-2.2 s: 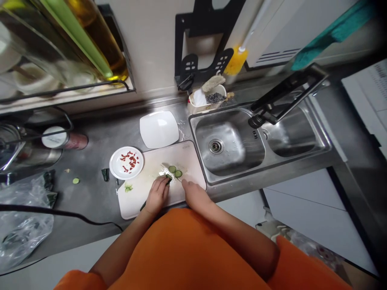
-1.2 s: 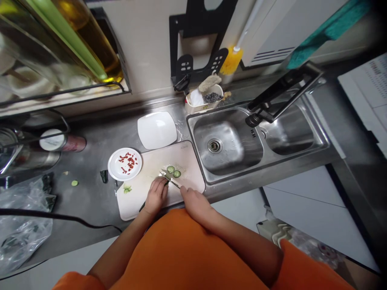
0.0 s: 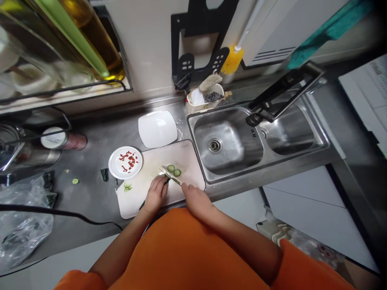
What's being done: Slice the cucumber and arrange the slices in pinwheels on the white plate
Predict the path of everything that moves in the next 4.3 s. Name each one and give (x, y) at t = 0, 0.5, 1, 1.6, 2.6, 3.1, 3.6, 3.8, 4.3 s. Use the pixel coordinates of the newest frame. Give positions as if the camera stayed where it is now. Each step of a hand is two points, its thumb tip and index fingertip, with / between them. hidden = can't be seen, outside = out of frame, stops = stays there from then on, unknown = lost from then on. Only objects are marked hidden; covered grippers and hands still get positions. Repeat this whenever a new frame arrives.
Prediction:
kitchen knife: (174, 179) (174, 181) (172, 180) (166, 172) (174, 182) (173, 180) (167, 174) (166, 173) (170, 174)
right hand: (190, 192)/(184, 189) (190, 195)/(185, 193) (188, 193)/(183, 191) (178, 183)/(175, 182) (189, 195)/(184, 193) (187, 194)/(182, 192) (179, 185)/(175, 184) (178, 184)/(174, 182) (185, 185)/(179, 182)

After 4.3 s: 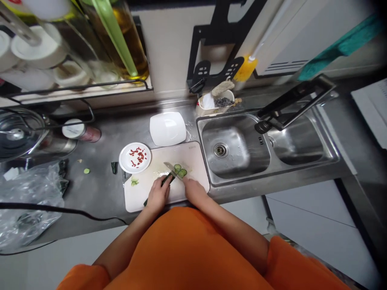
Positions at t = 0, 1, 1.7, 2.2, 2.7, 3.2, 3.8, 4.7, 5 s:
kitchen knife: (176, 173) (184, 178) (192, 177) (193, 185) (191, 191) (189, 189) (197, 189) (176, 177) (174, 181)
long dark green cucumber: (159, 188) (128, 193) (127, 197) stops
round cucumber slice: hidden hidden hidden hidden hidden (173, 167) (174, 167) (163, 171) (164, 171)
left hand: (168, 185)/(171, 176) (133, 186)/(121, 179) (183, 177)/(177, 172) (181, 167)/(178, 161) (177, 165)/(179, 162) (172, 166)/(174, 164) (171, 167)/(172, 166) (163, 174)/(161, 168) (162, 174)/(162, 170)
right hand: (190, 185)/(184, 182) (194, 181)/(190, 178) (194, 182)/(191, 179) (205, 192)/(201, 190) (204, 199)/(201, 197) (200, 195)/(196, 192) (206, 197)/(200, 196) (188, 191)/(182, 182) (186, 194)/(179, 187)

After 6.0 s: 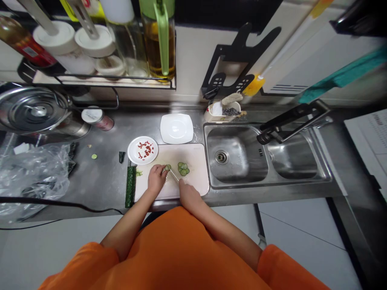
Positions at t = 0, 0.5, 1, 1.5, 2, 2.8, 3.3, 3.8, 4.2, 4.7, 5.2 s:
kitchen knife: (176, 177) (179, 181) (186, 187) (188, 187) (188, 186) (189, 182) (190, 178) (184, 181) (184, 181) (183, 181) (189, 187)
round cucumber slice: (167, 168) (168, 167) (168, 168) (157, 168) stops
left hand: (166, 170)/(166, 166) (166, 170)/(166, 166) (168, 169)/(167, 167) (153, 168)/(155, 168) (184, 167)/(183, 163) (171, 166)/(171, 166) (173, 172)/(173, 167) (173, 172)/(173, 168) (173, 172)/(173, 168) (173, 172)/(173, 168) (172, 172)/(173, 172)
right hand: (186, 190)/(180, 186) (190, 195)/(185, 191) (199, 203)/(193, 198) (201, 202)/(195, 197) (200, 200)/(194, 195) (200, 196)/(195, 190) (201, 193)/(195, 187) (195, 193)/(190, 190) (195, 195)/(189, 189) (194, 195)/(188, 189) (201, 203)/(195, 198)

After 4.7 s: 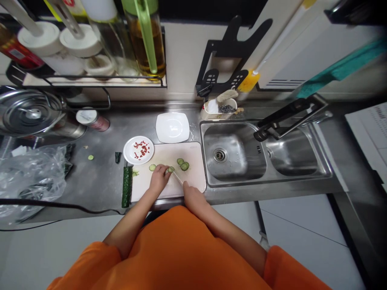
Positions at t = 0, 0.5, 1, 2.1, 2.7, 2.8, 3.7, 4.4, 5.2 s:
kitchen knife: (180, 180) (185, 186) (186, 185) (187, 186) (186, 186) (186, 184) (191, 179) (182, 178) (177, 177)
round cucumber slice: (171, 169) (171, 171) (153, 167) stops
round cucumber slice: hidden hidden hidden hidden hidden (178, 166) (171, 166) stops
left hand: (169, 171)/(170, 167) (169, 171)/(169, 171) (150, 167)/(149, 167) (182, 168)/(180, 167) (180, 167)/(179, 167) (177, 167)/(177, 165) (169, 166)/(170, 165) (166, 171)/(166, 167) (167, 170)/(167, 165)
right hand: (190, 193)/(184, 188) (197, 201)/(192, 196) (199, 200)/(193, 196) (198, 200)/(192, 195) (199, 200)/(192, 195) (198, 200)/(192, 195) (201, 191)/(197, 186) (193, 192)/(188, 185) (187, 190)/(182, 186)

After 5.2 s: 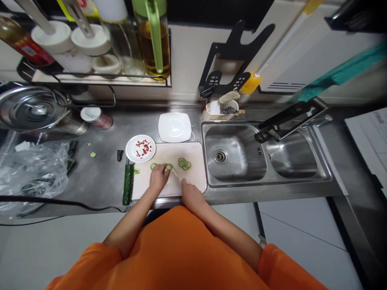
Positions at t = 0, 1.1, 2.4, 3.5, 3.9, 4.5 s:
kitchen knife: (178, 176) (183, 183) (184, 183) (185, 183) (186, 181) (181, 176)
round cucumber slice: (169, 167) (169, 166) hidden (151, 166) stops
left hand: (168, 169)/(168, 164) (168, 169)/(168, 165) (160, 165)/(160, 162) (171, 165)/(171, 165) (170, 167)/(170, 164) (169, 169)/(169, 164)
right hand: (188, 189)/(183, 185) (195, 197)/(189, 193) (195, 198)/(190, 192) (197, 198)/(192, 192) (198, 197)/(193, 191) (191, 189)/(186, 185)

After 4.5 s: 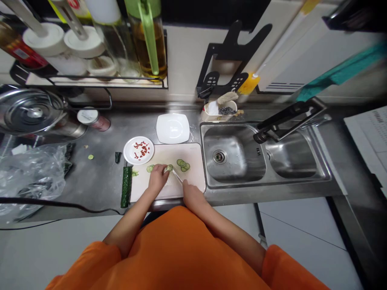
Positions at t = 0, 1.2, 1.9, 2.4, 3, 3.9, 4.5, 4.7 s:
kitchen knife: (179, 178) (181, 181) (184, 184) (184, 184) (185, 186) (184, 184) (179, 177) (176, 176)
round cucumber slice: (169, 168) (169, 167) (156, 166) (153, 168) stops
left hand: (167, 170)/(168, 166) (167, 170)/(167, 166) (156, 167)/(155, 167) (150, 168)/(149, 167) (181, 165)/(183, 161) (165, 167)/(166, 167) (166, 169)/(167, 165) (166, 170)/(167, 165)
right hand: (189, 191)/(184, 187) (192, 197)/(187, 192) (197, 201)/(191, 195) (197, 200)/(191, 195) (196, 200)/(191, 194) (195, 199)/(190, 192) (189, 192)/(183, 183) (186, 189)/(181, 183)

